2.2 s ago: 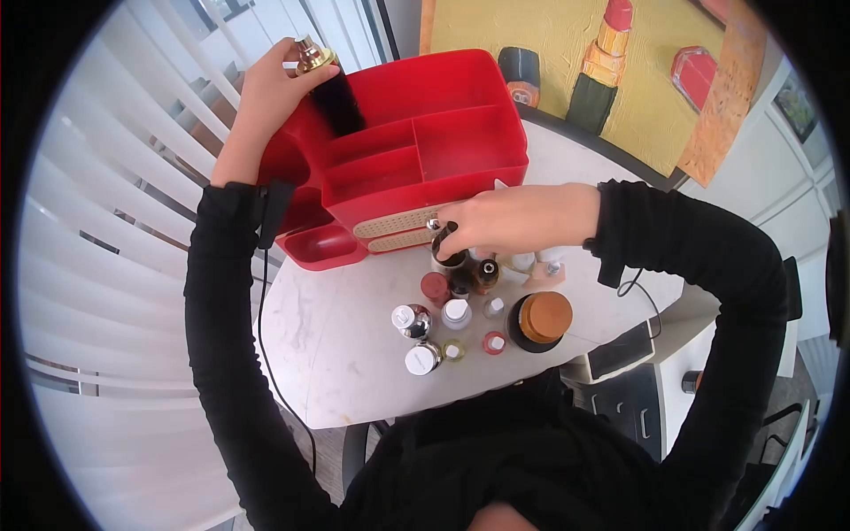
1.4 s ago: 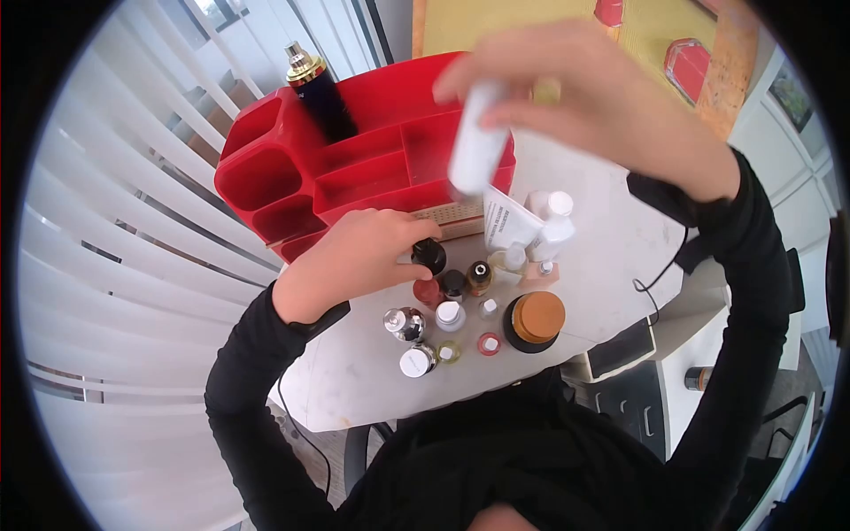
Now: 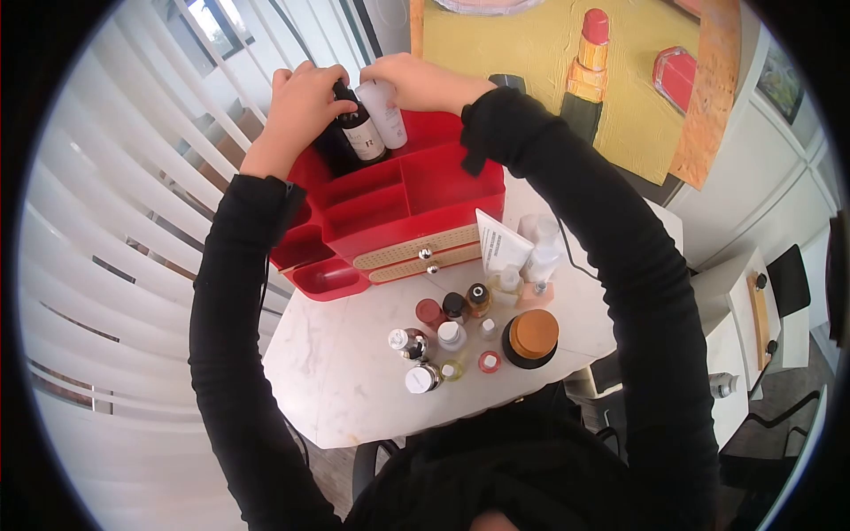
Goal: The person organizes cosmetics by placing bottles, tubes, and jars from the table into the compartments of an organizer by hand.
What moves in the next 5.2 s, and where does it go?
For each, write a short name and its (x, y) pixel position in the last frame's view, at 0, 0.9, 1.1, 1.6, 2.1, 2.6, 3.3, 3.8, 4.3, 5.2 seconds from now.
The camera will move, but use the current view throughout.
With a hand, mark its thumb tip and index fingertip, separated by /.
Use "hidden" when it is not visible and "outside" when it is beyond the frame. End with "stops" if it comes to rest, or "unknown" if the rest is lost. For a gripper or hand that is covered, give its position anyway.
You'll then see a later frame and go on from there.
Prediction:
large white tube: (501, 246) (497, 245) (489, 248) (424, 91) (413, 93) stops
white rectangular bottle: (541, 250) (541, 250) (541, 250) (541, 250) (541, 250) (541, 250) (546, 236) (472, 71) (455, 106) (453, 96)
left hand: (350, 106)/(344, 86) (374, 89)/(362, 79) (371, 85)/(362, 80) (372, 87)/(362, 79) (366, 89)/(358, 85) (410, 65)/(403, 48) (397, 65)/(388, 46) (405, 60)/(399, 43) (407, 59)/(400, 46) (443, 306)/(468, 280)
right hand: (389, 96)/(362, 82) (508, 242)/(529, 215) (514, 246)/(525, 230) (452, 39)/(444, 27) (408, 58)/(413, 49) (457, 68)/(463, 50) (560, 239)/(557, 203) (476, 29)/outside (429, 75)/(426, 62) (523, 305)/(494, 261)

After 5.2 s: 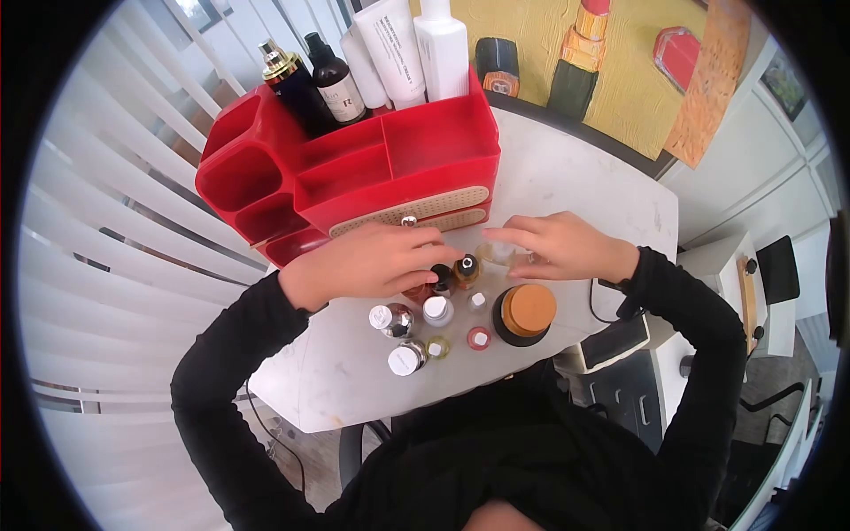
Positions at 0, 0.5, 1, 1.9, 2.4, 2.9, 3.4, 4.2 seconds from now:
small coral red bottle: (418, 292) hidden hidden hidden (417, 301) (413, 283) (291, 128) (300, 132)
small frosted bottle with black cap: (441, 279) (441, 279) hidden hidden (450, 279) (389, 194) (318, 97) (330, 110)
amber bottle with black cap: (466, 271) (466, 271) (468, 264) (478, 274) (478, 272) (467, 251) (346, 75) (359, 96)
frosted pale yellow bottle: (495, 255) (493, 254) (491, 250) (494, 250) (495, 246) (513, 237) (506, 241) (502, 243)
left hand: (429, 281)/(457, 251) (428, 289)/(467, 252) (426, 297)/(477, 262) (457, 271)/(465, 246) (470, 272)/(460, 244) (440, 270)/(433, 227) (315, 80)/(309, 52) (334, 82)/(342, 55)
right hand: (516, 279)/(485, 231) (505, 266)/(485, 232) (499, 265)/(490, 235) (494, 266)/(491, 240) (491, 267)/(490, 237) (513, 252)/(512, 221) (508, 257)/(503, 232) (517, 242)/(500, 208)

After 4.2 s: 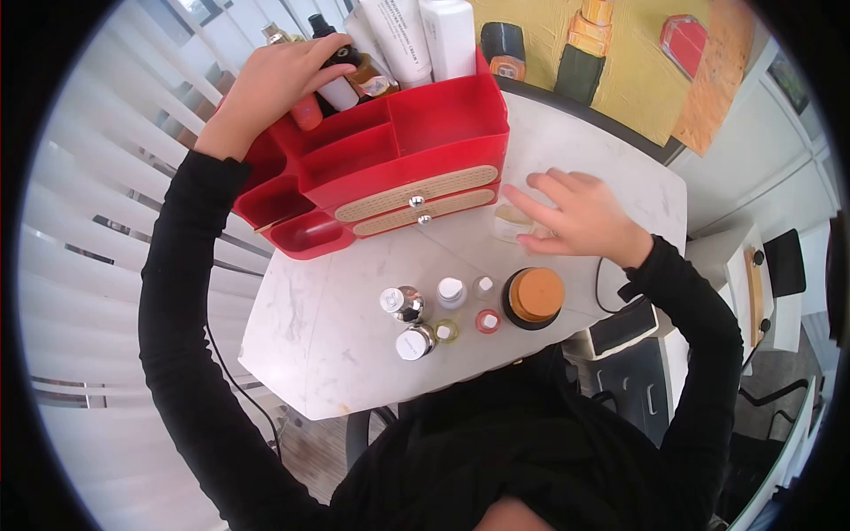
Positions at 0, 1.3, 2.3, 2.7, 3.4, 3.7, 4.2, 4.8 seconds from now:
small frosted bottle with black cap: (336, 90) (314, 84) (326, 93) stops
amber bottle with black cap: (365, 76) (340, 75) (359, 77) (366, 78) (354, 78) stops
frosted pale yellow bottle: (513, 223) (513, 223) (513, 223) (513, 223) (513, 223) (513, 223) (530, 228) (396, 62)
pink square bottle with silver pump: (542, 239) (542, 239) (542, 239) (542, 239) (542, 239) (542, 239) (546, 240) (543, 82)
left hand: (340, 63)/(347, 36) (295, 106)/(307, 48) (293, 95)/(289, 82) (318, 78)/(323, 59) (326, 81)/(330, 43) (403, 115)/(419, 96) (520, 229)/(541, 208) (367, 75)/(387, 39)
right hand: (528, 223)/(511, 187) (341, 94)/(322, 63) (309, 81)/(300, 74) (359, 61)/(357, 47) (369, 68)/(363, 45) (520, 206)/(539, 187) (561, 251)/(556, 234) (571, 87)/(564, 57)

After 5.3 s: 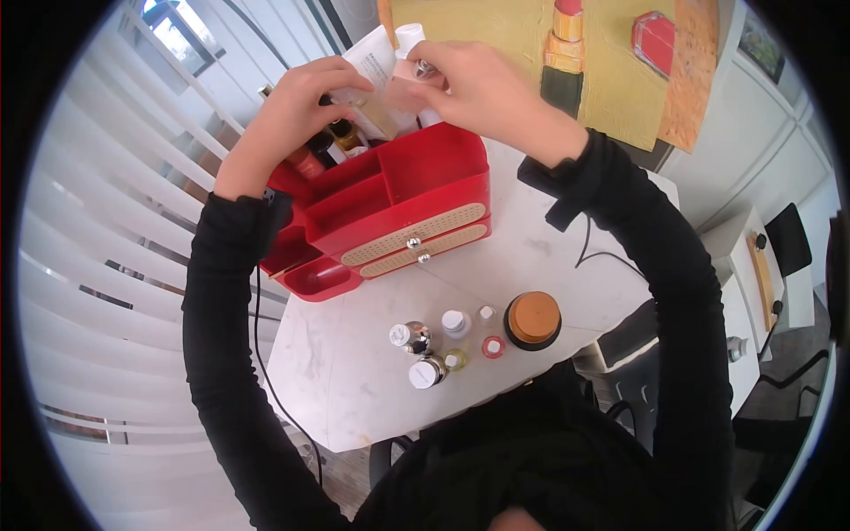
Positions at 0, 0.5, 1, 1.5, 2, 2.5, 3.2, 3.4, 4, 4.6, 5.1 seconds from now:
large white tube: (376, 62) (376, 62) (376, 62) (376, 62) (376, 62) (376, 62) (376, 62) (376, 62) (376, 62) (363, 73) (358, 54)
pink square bottle with silver pump: (410, 86) (404, 101) (399, 103) (393, 99) (396, 105) (400, 76) (395, 98) (397, 102) (393, 113) (412, 116) (396, 96)
left hand: (348, 109)/(368, 86) (361, 115)/(377, 94) (370, 122)/(376, 98) (372, 114)/(366, 89) (374, 118)/(365, 87) (374, 113)/(365, 86) (352, 113)/(361, 90) (361, 113)/(363, 89) (371, 117)/(367, 92) (366, 69)/(351, 48) (358, 41)/(341, 33)
right hand: (419, 83)/(418, 66) (398, 89)/(414, 80) (395, 97)/(400, 86) (382, 85)/(393, 72) (398, 97)/(403, 88) (397, 61)/(402, 45) (385, 87)/(394, 74) (393, 101)/(398, 87) (394, 94)/(396, 84) (413, 113)/(408, 96) (395, 85)/(395, 70)

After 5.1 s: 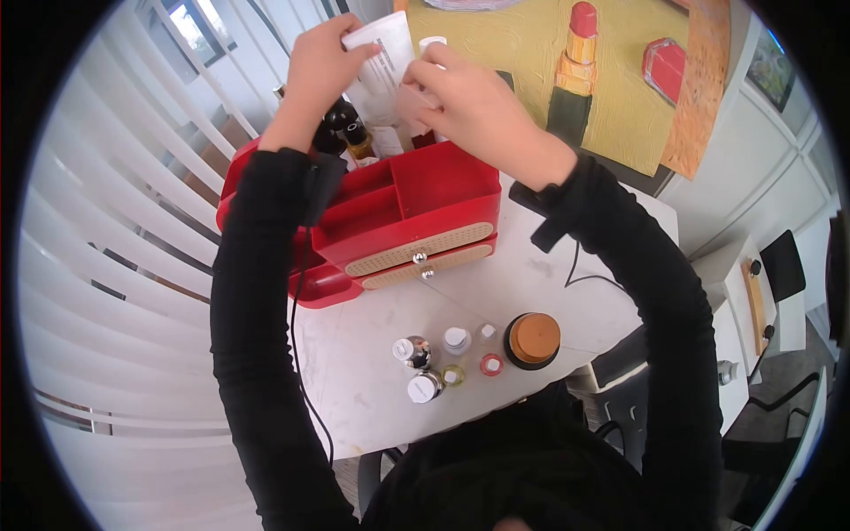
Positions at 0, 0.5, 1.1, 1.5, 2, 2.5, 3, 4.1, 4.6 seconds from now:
large white tube: (382, 62) (387, 83) (388, 78) (401, 79) stops
pink square bottle with silver pump: (416, 109) (439, 129) (419, 117) (422, 109) (413, 115) (410, 124) (407, 131) (407, 133) (455, 168)
left hand: (379, 48)/(363, 38) (376, 66)/(373, 51) (386, 59)/(388, 36) (386, 120)/(384, 97) (390, 131)/(387, 105) (374, 132)/(386, 98) (369, 125)/(385, 99) (363, 122)/(390, 103) (388, 134)/(402, 113)
right hand: (416, 98)/(417, 82) (443, 118)/(444, 103) (421, 109)/(420, 94) (424, 101)/(416, 79) (411, 102)/(412, 89) (401, 117)/(405, 110) (421, 118)/(422, 116) (415, 124)/(415, 118) (443, 144)/(427, 123)

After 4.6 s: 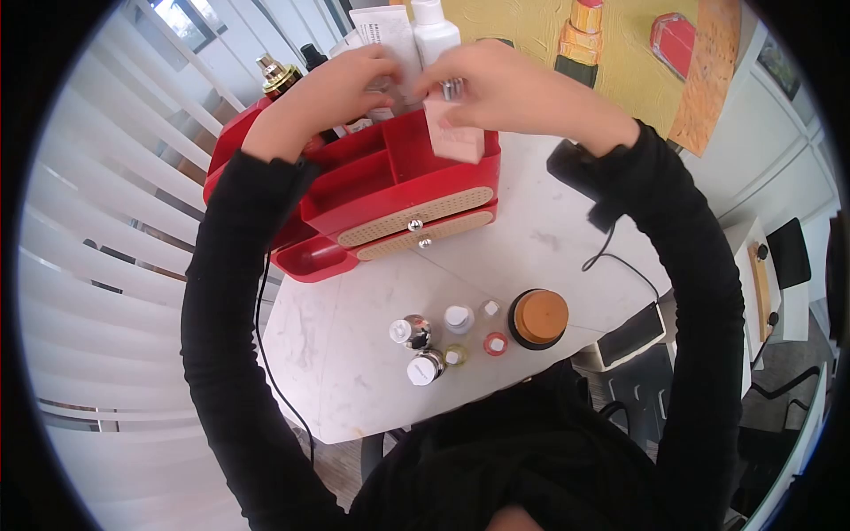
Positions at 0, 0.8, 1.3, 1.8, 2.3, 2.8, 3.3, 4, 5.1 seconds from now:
large white tube: (388, 36) (388, 36) (388, 36) (399, 58) (400, 53) (412, 41) stops
frosted pale yellow bottle: (382, 101) (391, 110) (391, 110) (391, 110) (391, 110) (397, 117) (394, 116) stops
pink square bottle with silver pump: (454, 130) (476, 92) (453, 103) (472, 106) (463, 138) (467, 152) (462, 99) (432, 90) (421, 108)
left hand: (381, 98)/(396, 75) (383, 221)/(401, 202) (355, 49)/(351, 30) (353, 38)/(351, 32) (374, 44)/(362, 57) (377, 99)/(409, 77) (383, 115)/(402, 97) (373, 109)/(397, 83) (373, 115)/(385, 109)
right hand: (441, 105)/(422, 83) (474, 73)/(455, 53) (450, 90)/(432, 69) (468, 89)/(452, 68) (443, 109)/(427, 91) (451, 129)/(426, 112) (448, 79)/(439, 58) (439, 85)/(432, 68) (450, 107)/(441, 104)

